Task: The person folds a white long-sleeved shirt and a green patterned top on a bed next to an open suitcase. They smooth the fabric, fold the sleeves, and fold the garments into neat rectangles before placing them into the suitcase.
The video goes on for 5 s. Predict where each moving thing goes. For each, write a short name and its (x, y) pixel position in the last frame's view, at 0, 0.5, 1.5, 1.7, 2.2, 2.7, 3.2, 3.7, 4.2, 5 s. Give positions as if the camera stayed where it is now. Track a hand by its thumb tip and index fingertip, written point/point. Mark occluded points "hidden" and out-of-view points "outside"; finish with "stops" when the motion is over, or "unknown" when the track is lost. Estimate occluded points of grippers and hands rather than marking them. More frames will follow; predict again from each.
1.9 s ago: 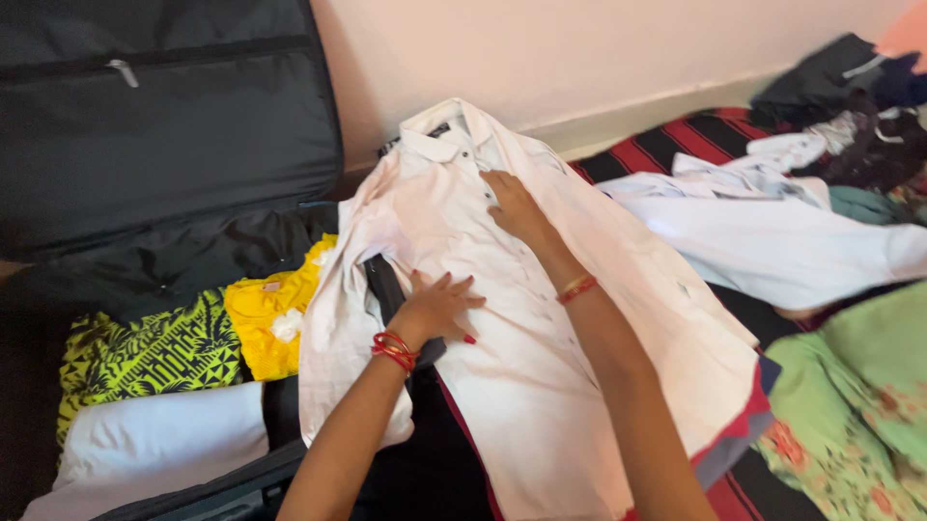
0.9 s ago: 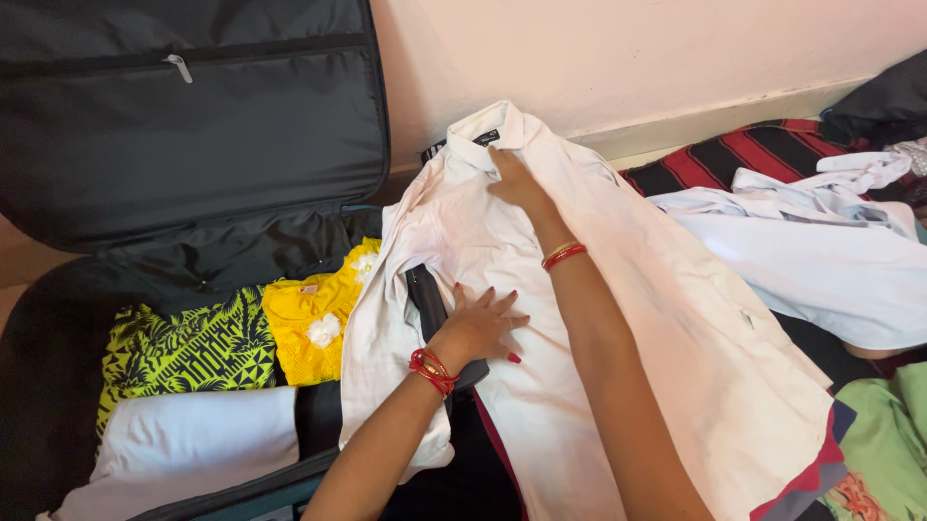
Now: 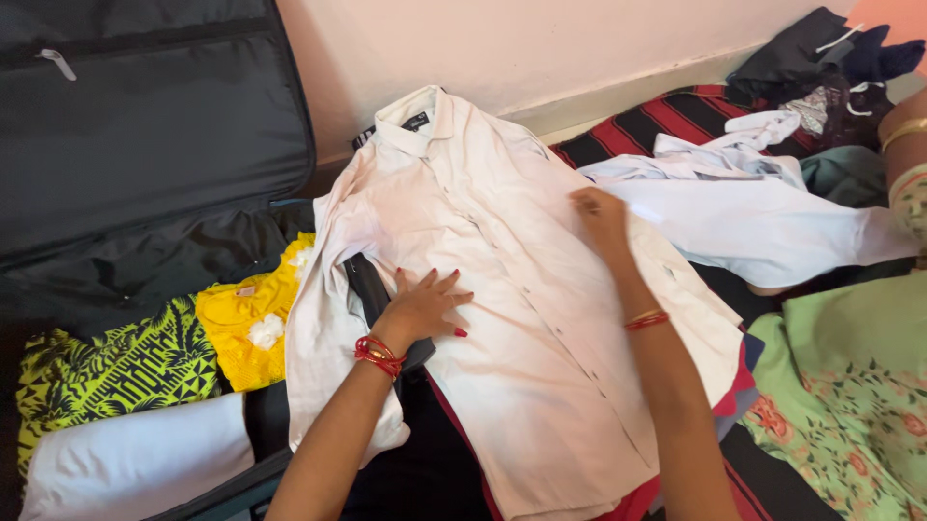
white long-sleeved button-up shirt: (514, 289) (518, 286) (523, 287) (519, 287) (526, 292) (522, 286) (533, 300) (526, 293) stops
right hand: (575, 203)/(573, 199) (660, 280)/(649, 253) (751, 212)/(741, 214) (751, 208)/(743, 214) (612, 336)/(614, 312) (646, 370)/(636, 340) (602, 351)/(590, 316) (818, 20)/(828, 10) (689, 101)/(717, 101) (577, 326)/(571, 312)

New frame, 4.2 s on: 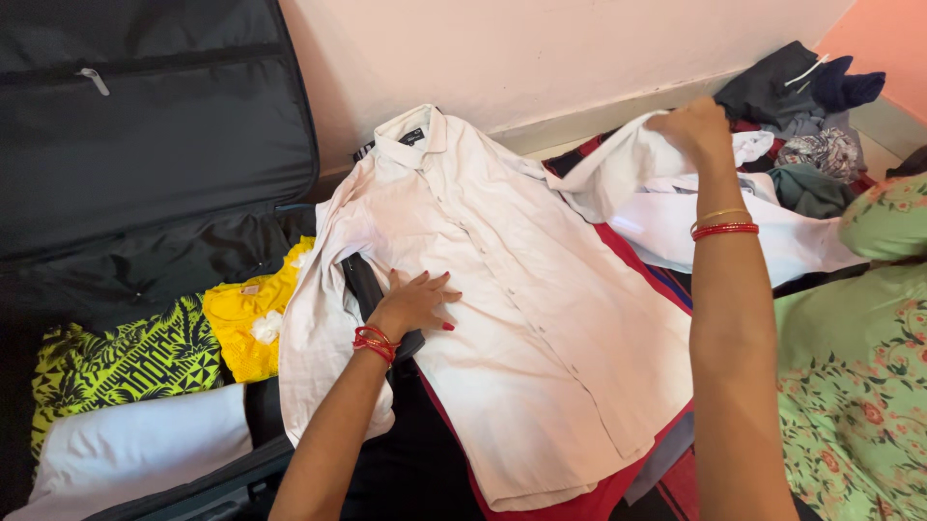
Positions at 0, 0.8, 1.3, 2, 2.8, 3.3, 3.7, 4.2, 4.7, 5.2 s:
left hand: (443, 331)/(458, 296) (444, 328)/(458, 294) (446, 328)/(459, 293) (445, 329)/(459, 294) (443, 324)/(456, 290) (390, 287)/(393, 280) (285, 383)/(239, 349) (303, 406)/(310, 365) (286, 393)/(282, 355) (271, 402)/(244, 356)
right hand: (655, 118)/(681, 119) (555, 320)/(550, 308) (538, 355)/(528, 340) (506, 384)/(500, 353) (489, 346)/(484, 309) (488, 345)/(484, 311) (484, 343)/(479, 309) (372, 463)/(372, 417) (332, 451)/(318, 421) (332, 447)/(319, 437)

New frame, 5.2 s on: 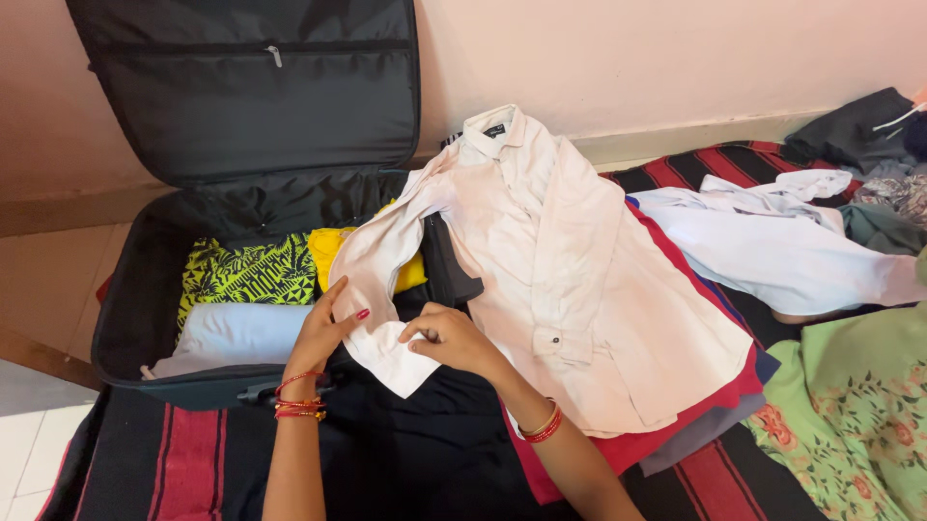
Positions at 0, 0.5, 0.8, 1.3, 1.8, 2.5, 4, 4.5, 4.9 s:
left hand: (365, 317)/(348, 280) (360, 315)/(346, 279) (357, 306)/(343, 279) (331, 289)/(334, 281) (343, 297)/(341, 285) (379, 294)/(379, 293) (477, 194)/(477, 194) (474, 194)/(487, 190) (464, 180)/(462, 180)
right hand: (411, 349)/(403, 339) (389, 407)/(378, 334) (390, 367)/(377, 332) (435, 275)/(415, 281) (675, 219)/(678, 198) (695, 262)/(683, 226) (715, 275)/(718, 250) (671, 242)/(686, 233) (707, 257)/(721, 254)

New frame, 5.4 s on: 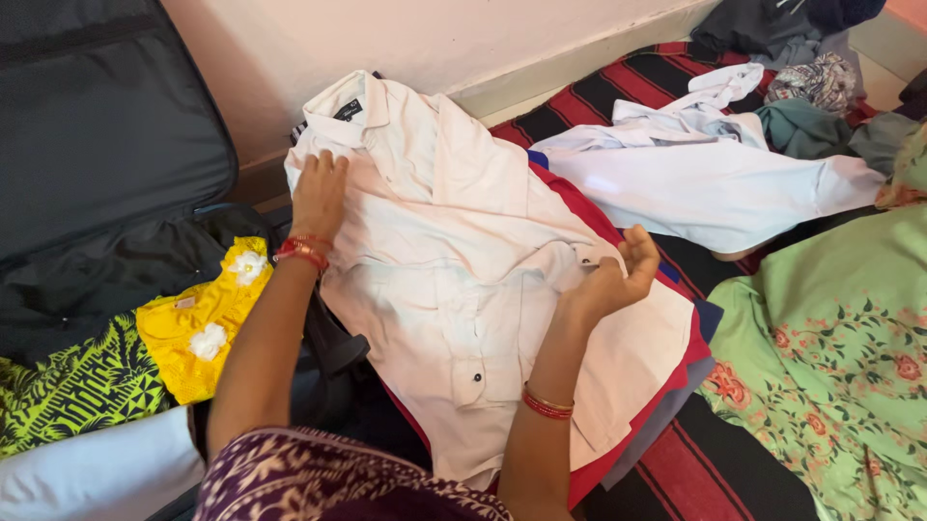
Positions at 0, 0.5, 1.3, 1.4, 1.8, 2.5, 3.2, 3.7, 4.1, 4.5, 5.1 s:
white long-sleeved button-up shirt: (466, 271) (471, 275) (473, 287) (472, 287) (473, 288) (472, 286) (466, 285) (467, 283) (462, 288) (467, 285) (468, 276)
left hand: (336, 185)/(342, 169) (346, 240)/(343, 242) (344, 248)/(339, 229) (341, 248)/(337, 228) (339, 249)/(335, 230) (342, 244)/(333, 245) (348, 251)/(336, 247) (349, 252)/(337, 256) (361, 253)/(352, 252) (356, 260)/(339, 236) (362, 261)/(364, 233)
right hand: (604, 259)/(633, 230) (532, 266)/(541, 236) (542, 292)/(545, 285) (554, 284)/(562, 275) (565, 290)/(583, 275) (571, 324)/(597, 323) (342, 213)/(312, 200) (325, 212)/(293, 194) (361, 248)/(332, 216) (353, 208)/(342, 194) (343, 140)/(313, 115)

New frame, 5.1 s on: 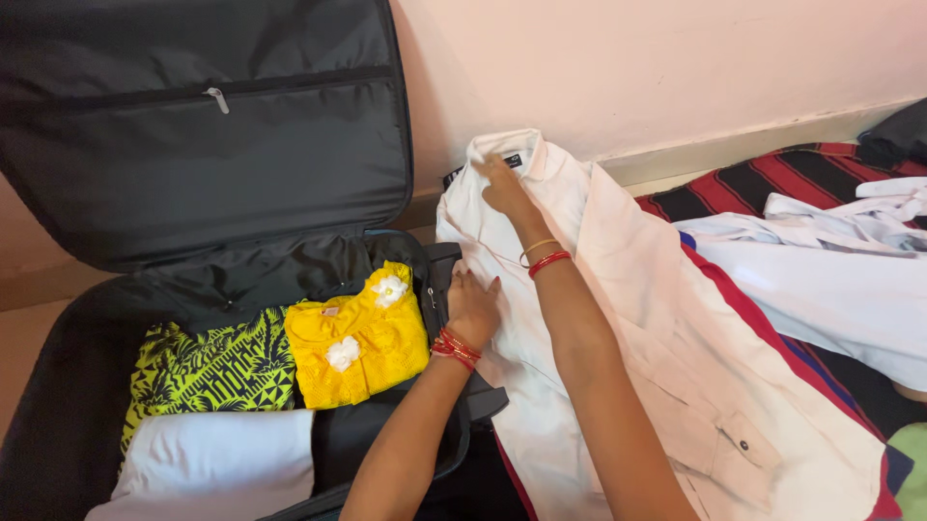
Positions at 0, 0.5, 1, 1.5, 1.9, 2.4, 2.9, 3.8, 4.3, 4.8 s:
white long-sleeved button-up shirt: (608, 340) (607, 340) (608, 345) (611, 358) (622, 359) (608, 357) stops
left hand: (490, 303)/(494, 276) (491, 305)/(495, 275) (484, 308)/(474, 286) (480, 307)/(469, 291) (491, 290)/(494, 262) (552, 280)/(547, 250) (552, 291)/(549, 250) (470, 424)/(477, 381) (338, 442)/(335, 433) (339, 444)/(328, 455)
right hand: (491, 189)/(470, 164) (476, 235)/(470, 210) (491, 272)/(483, 237) (586, 374)/(579, 327) (633, 400)/(636, 355) (633, 401)/(633, 358) (634, 400)/(634, 358) (630, 397)/(633, 358) (611, 412)/(616, 370) (554, 482)/(552, 449)

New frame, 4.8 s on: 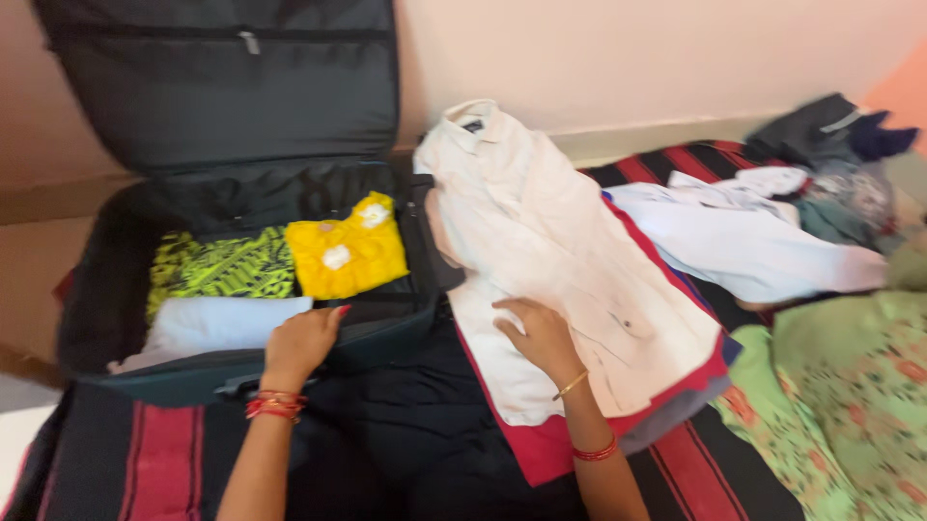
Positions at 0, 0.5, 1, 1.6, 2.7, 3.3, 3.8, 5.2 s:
folded pale blue-white garment: (217, 329) (217, 329) (217, 329) (217, 329) (217, 329) (230, 326) (239, 320) (240, 316)
left hand: (343, 309)/(330, 325) (343, 313)/(332, 330) (336, 305)/(330, 308) (286, 303)/(275, 294) (288, 345)/(292, 305) (294, 318)/(284, 291) (287, 295)/(276, 275) (283, 287)/(268, 274)
right hand: (498, 326)/(498, 309) (402, 285)/(399, 285) (403, 281)/(399, 285) (416, 277)/(408, 280) stops

